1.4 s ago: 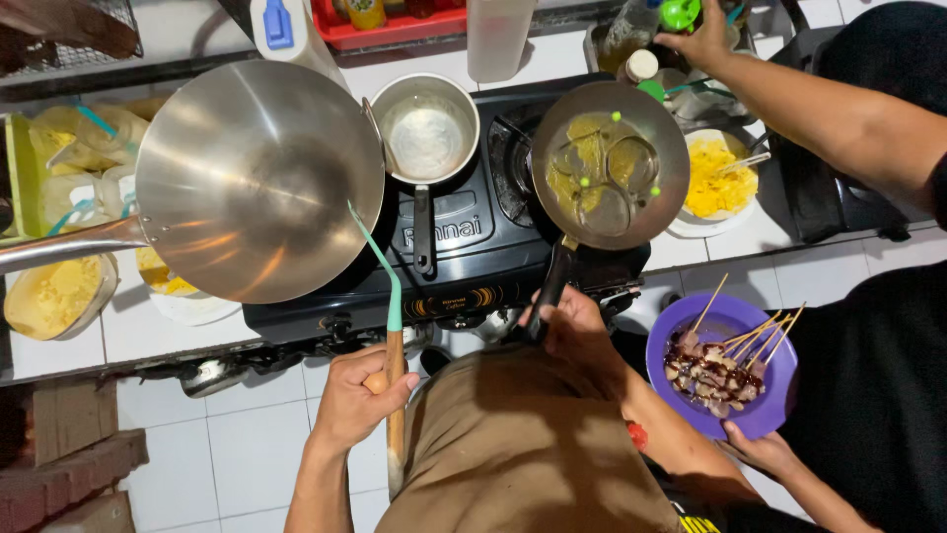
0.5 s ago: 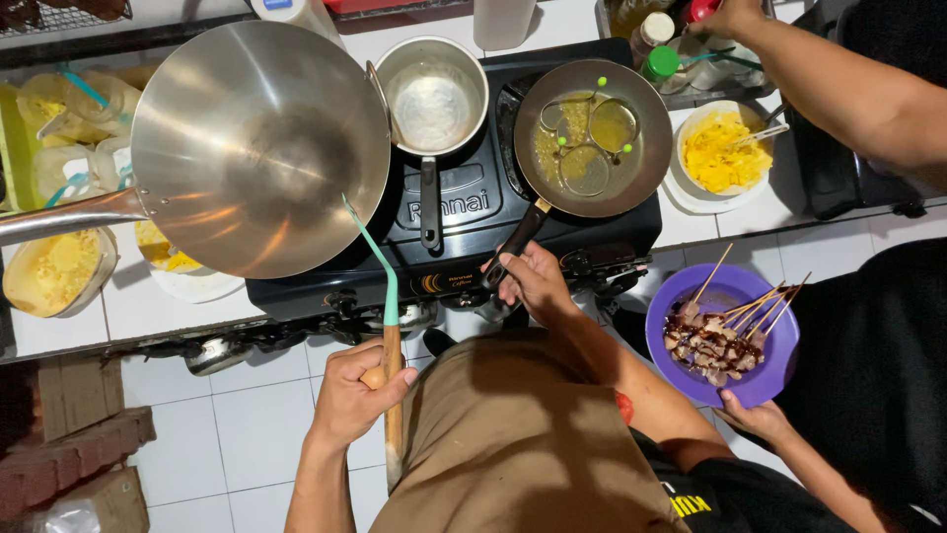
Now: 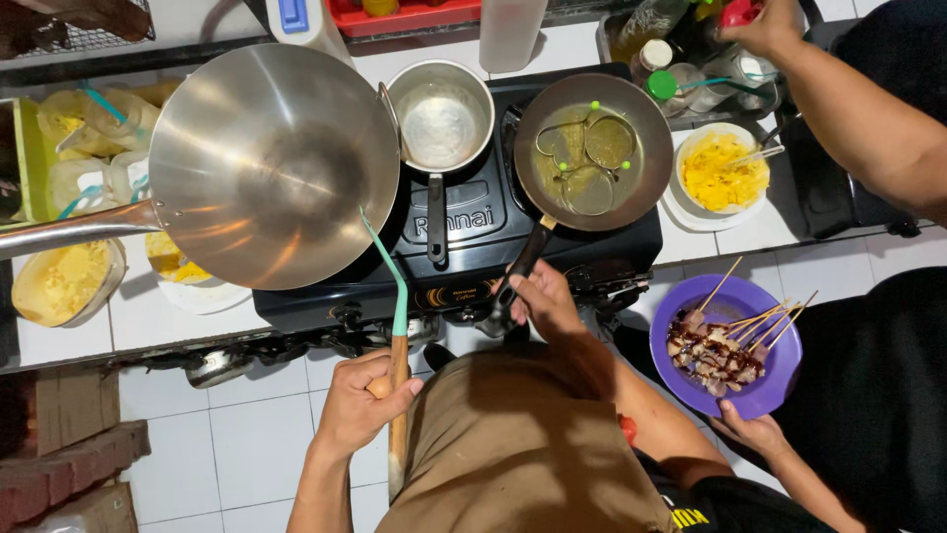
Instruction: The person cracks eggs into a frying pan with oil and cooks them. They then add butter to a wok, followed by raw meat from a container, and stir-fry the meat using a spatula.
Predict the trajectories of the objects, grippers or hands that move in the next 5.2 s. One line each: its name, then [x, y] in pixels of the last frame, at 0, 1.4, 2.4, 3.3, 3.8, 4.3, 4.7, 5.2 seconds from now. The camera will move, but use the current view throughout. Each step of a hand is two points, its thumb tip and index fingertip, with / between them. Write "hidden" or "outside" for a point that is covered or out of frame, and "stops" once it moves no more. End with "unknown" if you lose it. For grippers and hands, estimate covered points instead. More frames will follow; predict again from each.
small frying pan with black handle: [592, 152] [589, 145] [708, 107] stops
green spatula with wooden handle: [400, 348] [409, 331] [672, 314] [694, 251] [707, 195] [671, 236] [669, 195] [646, 154]
brown egg: [380, 386] [388, 368] hidden [603, 216] [607, 205] [601, 204] [614, 196] [606, 175]
left hand: [419, 384]/[397, 392] [429, 367]/[403, 373] [648, 313]/[636, 328] [587, 204]/[608, 204] [601, 195]/[610, 187] [587, 190]/[601, 179] [598, 186]/[611, 178] [614, 190]/[616, 152]
right hand: [513, 276]/[509, 270] [486, 237]/[480, 242] [678, 318]/[656, 279] [684, 252]/[692, 211] [693, 190]/[687, 193] [667, 230]/[659, 199] [628, 199]/[616, 174] [618, 170]/[610, 159]

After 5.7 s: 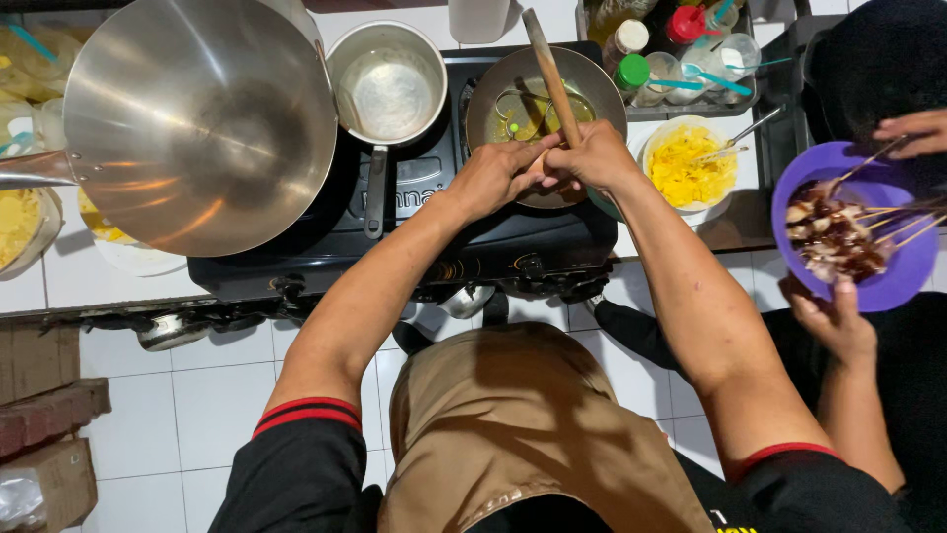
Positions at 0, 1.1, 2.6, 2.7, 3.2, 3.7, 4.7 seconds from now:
green spatula with wooden handle: [576, 144] [576, 144] [599, 142] [639, 153] [501, 347] [305, 478] [111, 447]
brown egg: [539, 169] [539, 164] [549, 142] [565, 151] [456, 363] [199, 468] hidden
left hand: [542, 181]/[558, 131] [537, 179]/[550, 148] [543, 158]/[542, 107] [557, 174]/[550, 93] [473, 378]/[450, 335] [203, 461]/[195, 461] outside/[4, 502]
right hand: [548, 156]/[544, 150] [547, 158]/[542, 151] [574, 157]/[573, 136] [589, 150]/[595, 123] [464, 359]/[462, 336] [307, 502]/[309, 504] [108, 458]/[115, 450]

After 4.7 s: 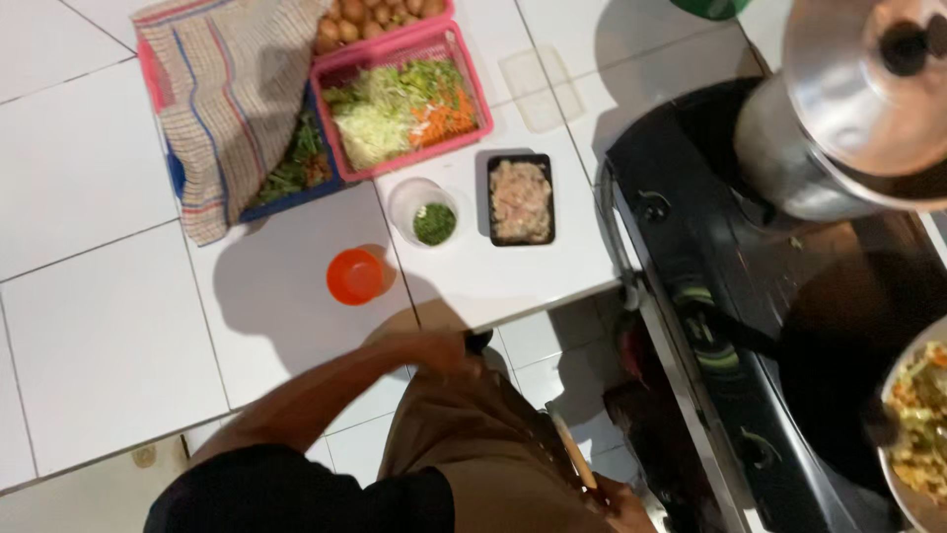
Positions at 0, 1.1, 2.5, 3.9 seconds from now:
green spatula with wooden handle: [590, 484] [633, 525] outside outside
brown egg: hidden [609, 396] outside outside
left hand: [476, 365]/[474, 354] [615, 392]/[628, 392] outside outside
right hand: [583, 491]/[576, 474] [634, 523]/[642, 507] outside outside

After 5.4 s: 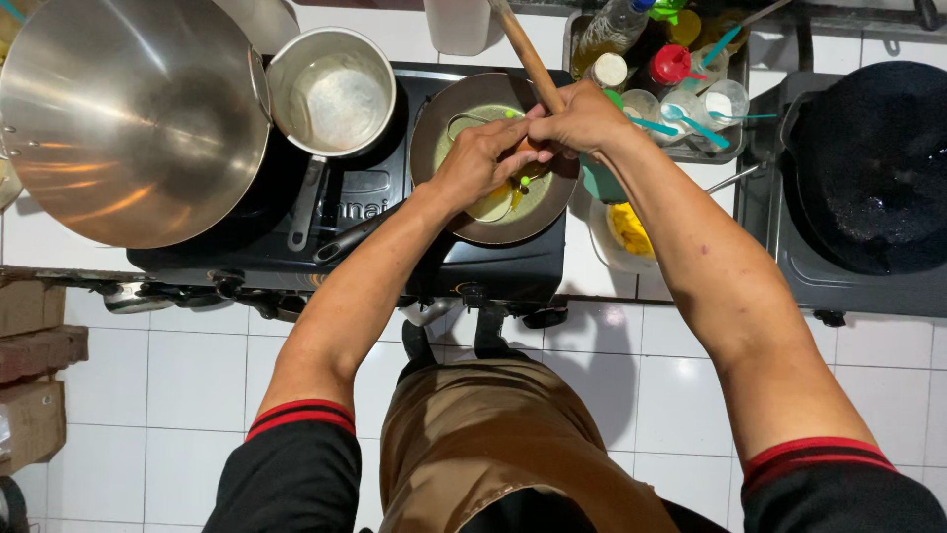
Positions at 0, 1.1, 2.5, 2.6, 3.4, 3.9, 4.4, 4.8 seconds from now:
green spatula with wooden handle: [561, 108] [561, 109] [606, 102] [633, 111] [230, 455] [149, 398] [59, 378] [35, 397]
brown egg: [530, 142] [528, 144] [533, 121] [547, 112] [150, 447] [110, 272] hidden hidden
left hand: [538, 162]/[538, 123] [531, 160]/[538, 116] [532, 140]/[517, 91] [549, 145]/[532, 77] [162, 445]/[146, 441] [118, 268]/[95, 264] [92, 435]/[107, 420] outside
right hand: [532, 131]/[530, 124] [534, 133]/[531, 126] [561, 125]/[574, 95] [576, 110]/[590, 78] [215, 475]/[219, 454] [135, 402]/[147, 383] [51, 396]/[70, 381] [27, 412]/[48, 398]

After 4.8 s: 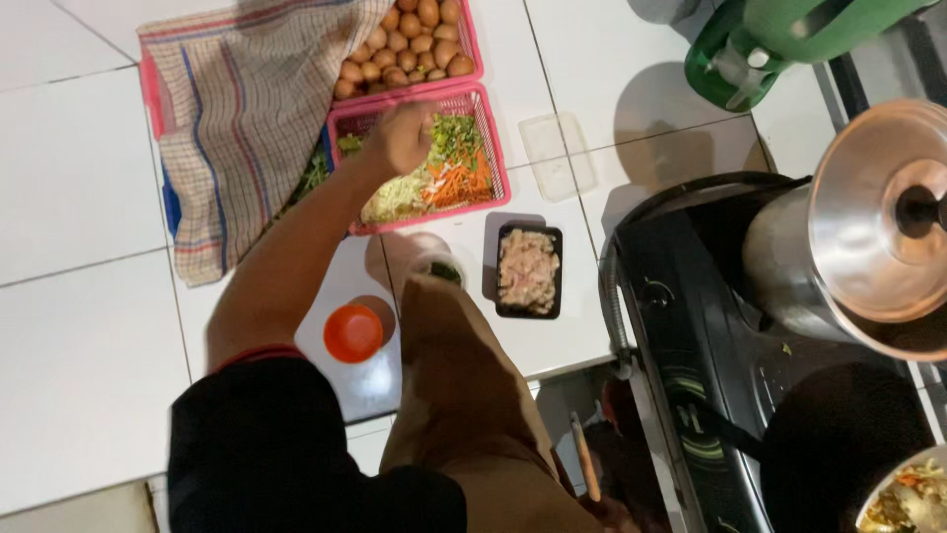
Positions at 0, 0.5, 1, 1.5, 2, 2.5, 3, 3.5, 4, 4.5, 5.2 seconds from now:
green spatula with wooden handle: [595, 496] [572, 443] [573, 431] outside outside outside outside outside outside outside outside
left hand: [426, 121]/[435, 109] [454, 40]/[454, 30] outside outside outside outside outside outside outside outside outside
right hand: [565, 480]/[566, 467] [544, 418]/[547, 411] [552, 429]/[552, 422] outside outside outside outside outside outside outside outside

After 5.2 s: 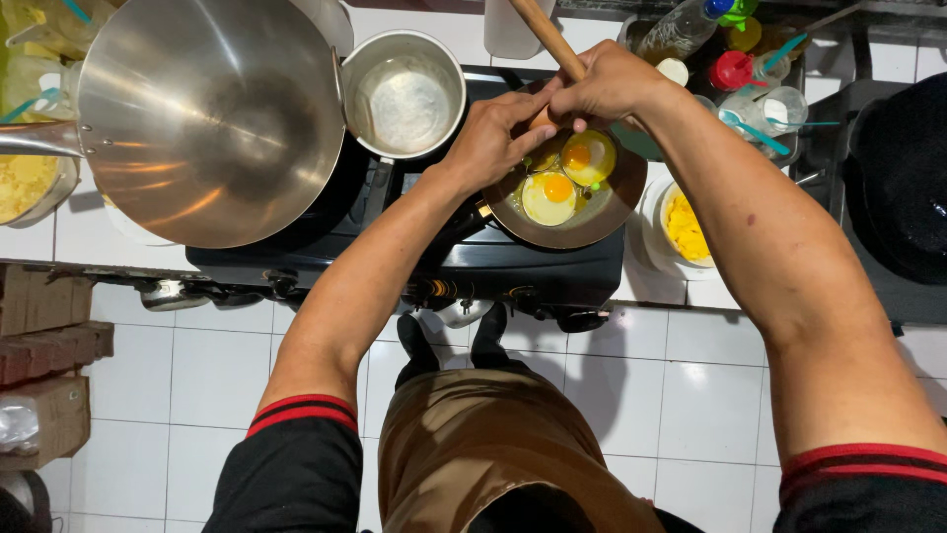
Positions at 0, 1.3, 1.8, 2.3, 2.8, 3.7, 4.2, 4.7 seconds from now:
green spatula with wooden handle: [582, 74] [580, 86] [580, 88] [567, 94] [609, 80] [669, 45] [318, 337] [387, 413]
brown egg: [543, 117] [536, 120] [534, 119] [531, 113] [542, 84] [577, 30] [197, 336] [160, 490]
left hand: [552, 134]/[558, 89] [542, 127]/[543, 97] [544, 130]/[542, 97] [535, 126]/[536, 96] [551, 105]/[534, 80] [578, 80]/[563, 3] [231, 368]/[132, 330] [167, 482]/[150, 493]
right hand: [555, 112]/[552, 102] [548, 115]/[548, 105] [548, 119]/[548, 106] [552, 130]/[551, 98] [586, 120]/[582, 60] [602, 46]/[612, 0] [255, 349]/[241, 281] [372, 432]/[377, 415]

